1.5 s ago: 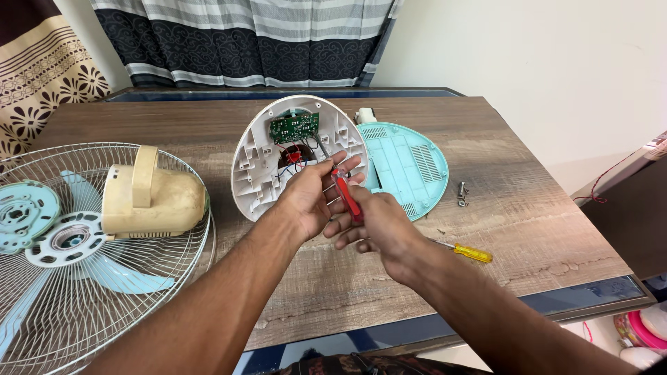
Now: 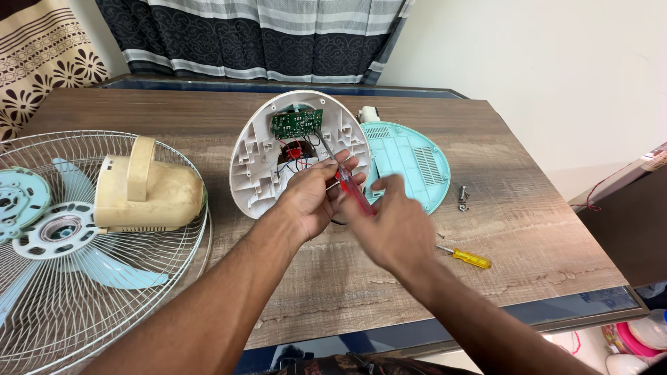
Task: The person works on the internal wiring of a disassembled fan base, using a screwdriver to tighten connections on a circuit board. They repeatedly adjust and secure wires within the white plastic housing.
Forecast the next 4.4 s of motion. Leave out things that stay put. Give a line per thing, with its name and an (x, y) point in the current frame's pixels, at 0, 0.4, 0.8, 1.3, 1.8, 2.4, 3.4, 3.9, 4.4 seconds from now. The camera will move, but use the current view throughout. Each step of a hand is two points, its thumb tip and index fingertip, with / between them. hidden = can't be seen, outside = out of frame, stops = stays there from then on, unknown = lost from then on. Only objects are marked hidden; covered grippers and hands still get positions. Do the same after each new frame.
right hand: (345, 201)/(379, 190) (346, 202)/(366, 210) (357, 190)/(337, 217) (341, 210)/(363, 214) (356, 189)/(342, 208) (339, 203)/(358, 213) (339, 214)/(367, 203) (345, 189)/(331, 212) (341, 203)/(358, 208)

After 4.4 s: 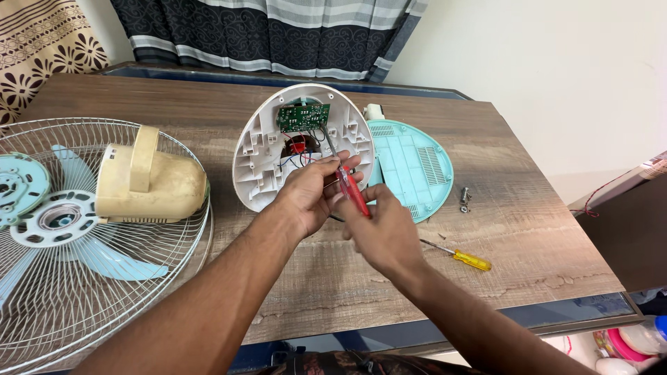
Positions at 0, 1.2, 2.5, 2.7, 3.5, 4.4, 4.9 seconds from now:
right hand: (342, 200)/(358, 205) (337, 200)/(351, 213) (345, 190)/(327, 215) (351, 198)/(328, 214) (335, 196)/(329, 221) (333, 205)/(356, 210) (345, 198)/(335, 218)

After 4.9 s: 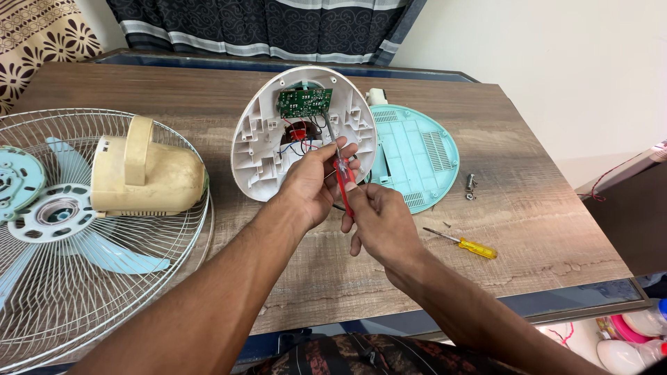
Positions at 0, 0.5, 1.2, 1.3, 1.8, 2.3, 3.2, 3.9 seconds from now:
red-handled screwdriver: (340, 167) (342, 166) (342, 166) (343, 167) (340, 164) (339, 164) (349, 155) (349, 160)
left hand: (332, 144)/(344, 142) (331, 142)/(349, 139) (332, 142)/(350, 139) (332, 142)/(351, 139) (332, 143)/(350, 138) (329, 143)/(346, 140) (305, 113)/(295, 77) (304, 111)/(296, 79)
right hand: (349, 188)/(339, 210) (357, 181)/(337, 196) (335, 186)/(355, 197) (341, 191)/(361, 200) (358, 177)/(336, 195) (335, 178)/(337, 199) (349, 175)/(363, 183) (358, 163)/(336, 181)

